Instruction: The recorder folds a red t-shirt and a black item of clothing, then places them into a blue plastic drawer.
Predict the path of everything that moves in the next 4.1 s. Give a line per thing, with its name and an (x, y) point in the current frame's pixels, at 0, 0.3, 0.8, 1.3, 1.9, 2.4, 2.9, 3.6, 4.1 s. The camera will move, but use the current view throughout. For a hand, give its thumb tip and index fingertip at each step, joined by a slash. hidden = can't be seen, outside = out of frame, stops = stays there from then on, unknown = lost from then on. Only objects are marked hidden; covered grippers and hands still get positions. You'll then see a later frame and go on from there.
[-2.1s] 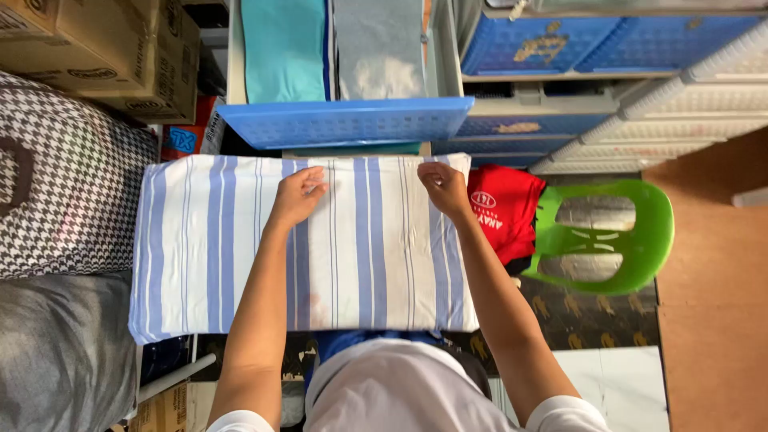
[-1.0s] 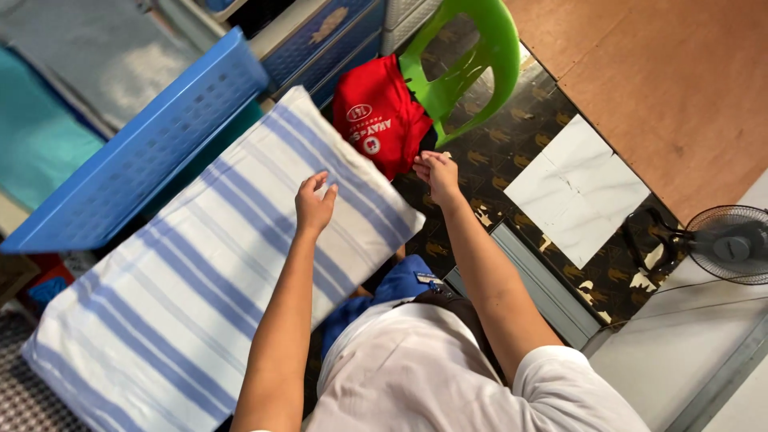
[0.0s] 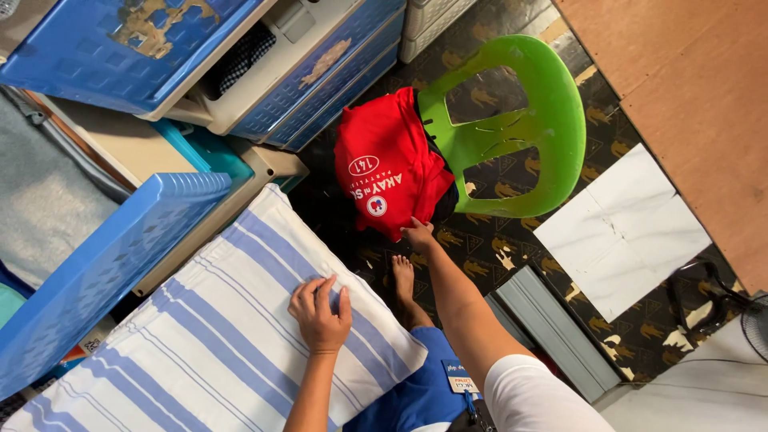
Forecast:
red t-shirt: (389, 162) (384, 161) (331, 225) outside outside (224, 369) (228, 356) outside outside
left hand: (344, 288)/(333, 276) (342, 289)/(330, 278) (342, 316)/(323, 300) (323, 412)/(272, 357) outside outside outside outside outside
right hand: (401, 228)/(410, 216) (399, 213)/(403, 213) (395, 202)/(378, 177) outside outside (374, 318)/(367, 315) (358, 315)/(374, 316) outside outside

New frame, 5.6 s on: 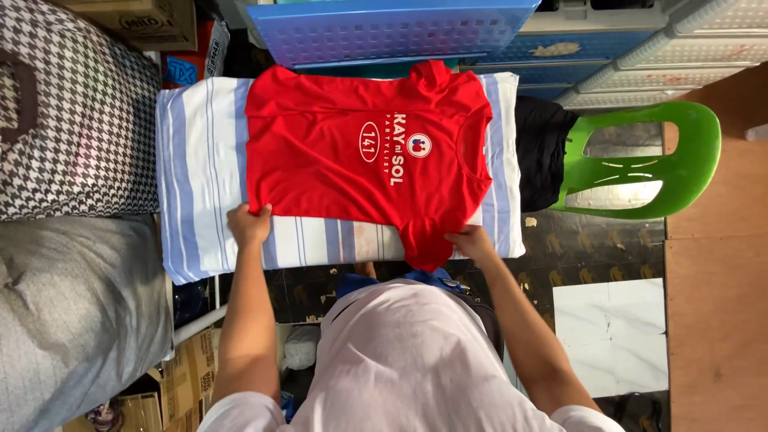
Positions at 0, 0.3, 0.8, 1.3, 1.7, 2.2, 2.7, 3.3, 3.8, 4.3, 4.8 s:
red t-shirt: (366, 156) (371, 148) (374, 68) (388, 76) (371, 152) (367, 165) (364, 169) (370, 179) (379, 177) (385, 174) (386, 173)
left hand: (268, 204)/(247, 206) (257, 204)/(257, 203) (179, 15)/(179, 0) (184, 47)/(185, 36) (253, 220)/(253, 214) (245, 244)/(248, 235) (270, 233)/(251, 241) (267, 228)/(248, 232) (305, 160)/(295, 160) (294, 106)/(286, 90) (283, 117)/(279, 110)
right hand: (447, 236)/(451, 241) (457, 229)/(443, 227) (569, 6)/(565, 2) (579, 59)/(577, 57) (479, 232)/(481, 235) (475, 263)/(476, 263) (490, 214)/(495, 220) (505, 209)/(512, 214) (486, 126)/(492, 129) (482, 75)/(485, 75) (470, 84)/(480, 72)

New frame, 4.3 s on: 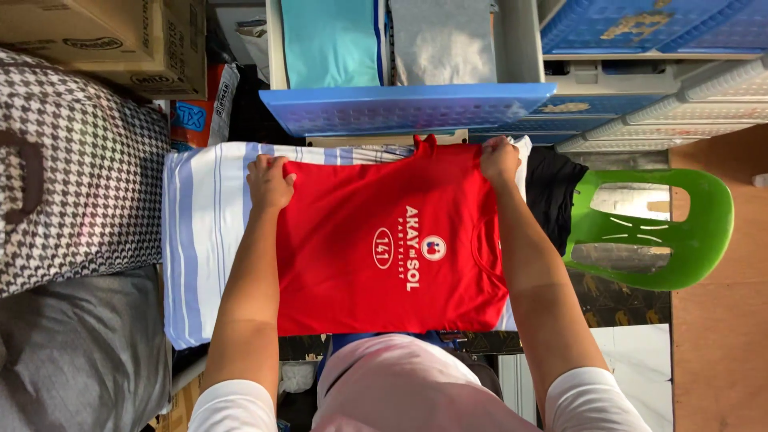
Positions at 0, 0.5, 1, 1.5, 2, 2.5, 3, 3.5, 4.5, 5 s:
left hand: (294, 176)/(287, 161) (282, 188)/(278, 180) (273, 159)/(264, 158) (373, 255)/(367, 233) (396, 292)/(380, 261) (310, 312)/(284, 294) (258, 319)/(247, 328) (322, 308)/(312, 297) (320, 203)/(312, 191) (312, 177)/(309, 168)
right hand: (487, 144)/(489, 143) (475, 158)/(485, 146) (491, 133)/(491, 128) (485, 215)/(498, 194) (429, 298)/(440, 267) (485, 300)/(506, 282) (501, 300)/(515, 305) (436, 292)/(449, 276) (476, 168)/(479, 167) (481, 150)/(482, 146)

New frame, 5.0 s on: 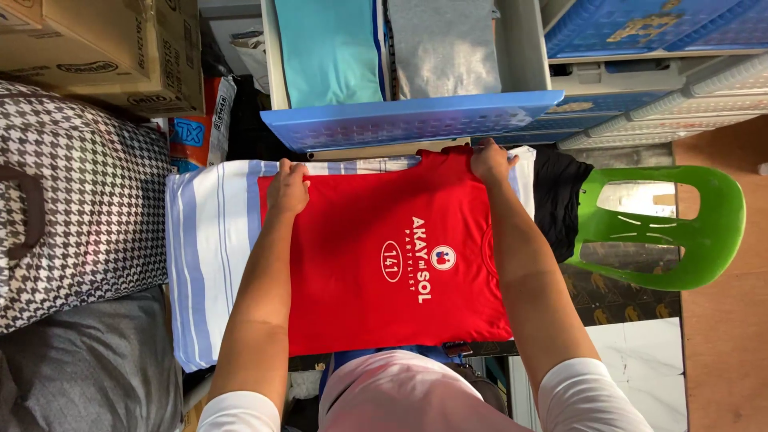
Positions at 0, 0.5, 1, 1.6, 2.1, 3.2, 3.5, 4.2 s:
red t-shirt: (386, 254) (391, 263) (393, 284) (387, 286) (376, 284) (370, 290) (373, 291) (376, 292)
left hand: (309, 182)/(306, 174) (297, 197)/(295, 190) (305, 246)/(303, 241) (281, 264)/(274, 260) (276, 251)/(269, 251) (260, 257)/(248, 251) (258, 265)/(247, 258) (411, 252)/(407, 243)
right hand: (479, 147)/(479, 143) (497, 164)/(494, 153) (488, 276)/(489, 267) (448, 281)/(446, 272) (417, 259)/(413, 249) (458, 277)/(456, 264) (468, 275)/(466, 265) (493, 243)/(494, 233)

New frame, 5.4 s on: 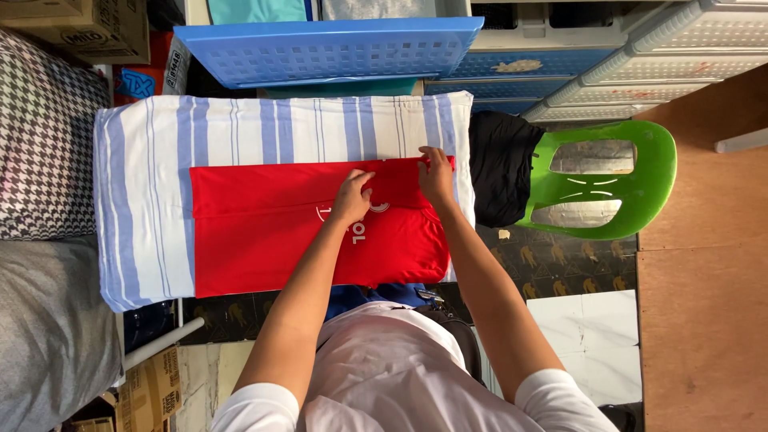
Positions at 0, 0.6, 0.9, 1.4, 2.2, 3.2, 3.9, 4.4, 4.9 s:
red t-shirt: (314, 226) (315, 223) (315, 223) (315, 223) (315, 223) (315, 220) (313, 193) (317, 192) (325, 195)
left hand: (370, 188)/(376, 172) (366, 207)/(364, 185) (365, 209)/(359, 194) (320, 223)/(314, 208) (217, 267)/(203, 258) (214, 293)/(208, 276) (199, 201)/(184, 188) (194, 219)/(182, 203) (202, 227)/(198, 222)
right hand: (421, 163)/(422, 149) (414, 195)/(414, 185) (441, 165)/(451, 152) (386, 222)/(396, 187) (441, 233)/(470, 219) (433, 269)/(433, 264) (446, 187)/(446, 187) (458, 217)/(456, 214) (355, 223)/(354, 220)

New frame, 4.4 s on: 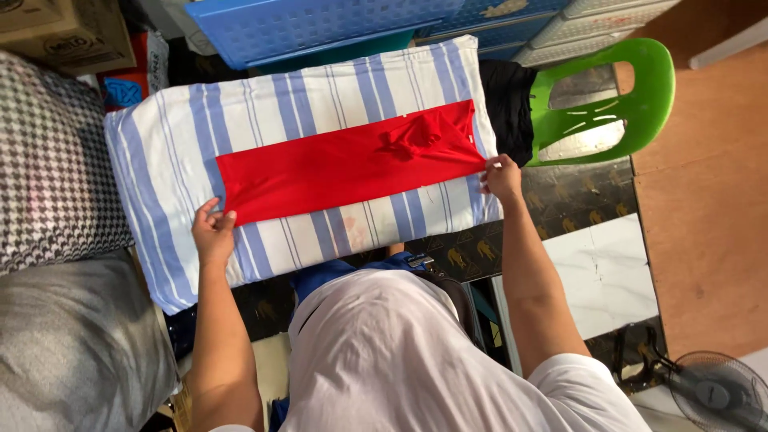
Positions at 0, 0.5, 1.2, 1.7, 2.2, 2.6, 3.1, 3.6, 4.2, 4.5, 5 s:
left hand: (235, 212)/(219, 198) (242, 220)/(238, 215) (233, 199)/(222, 191) (274, 208)/(263, 198) (328, 186)/(323, 180) (428, 170)/(420, 157) (416, 177)/(414, 177) (411, 175)/(404, 171) (411, 181)/(402, 166) (368, 195)/(361, 180) (276, 226)/(265, 219)
right hand: (489, 165)/(486, 164) (397, 187)/(396, 184) (352, 209)/(354, 202) (363, 205)/(364, 198) (479, 152)/(481, 147) (448, 147)/(448, 135) (472, 170)/(475, 164) (461, 161)/(469, 153) (454, 165)/(458, 151) (440, 163)/(440, 156) (389, 169)/(389, 158)

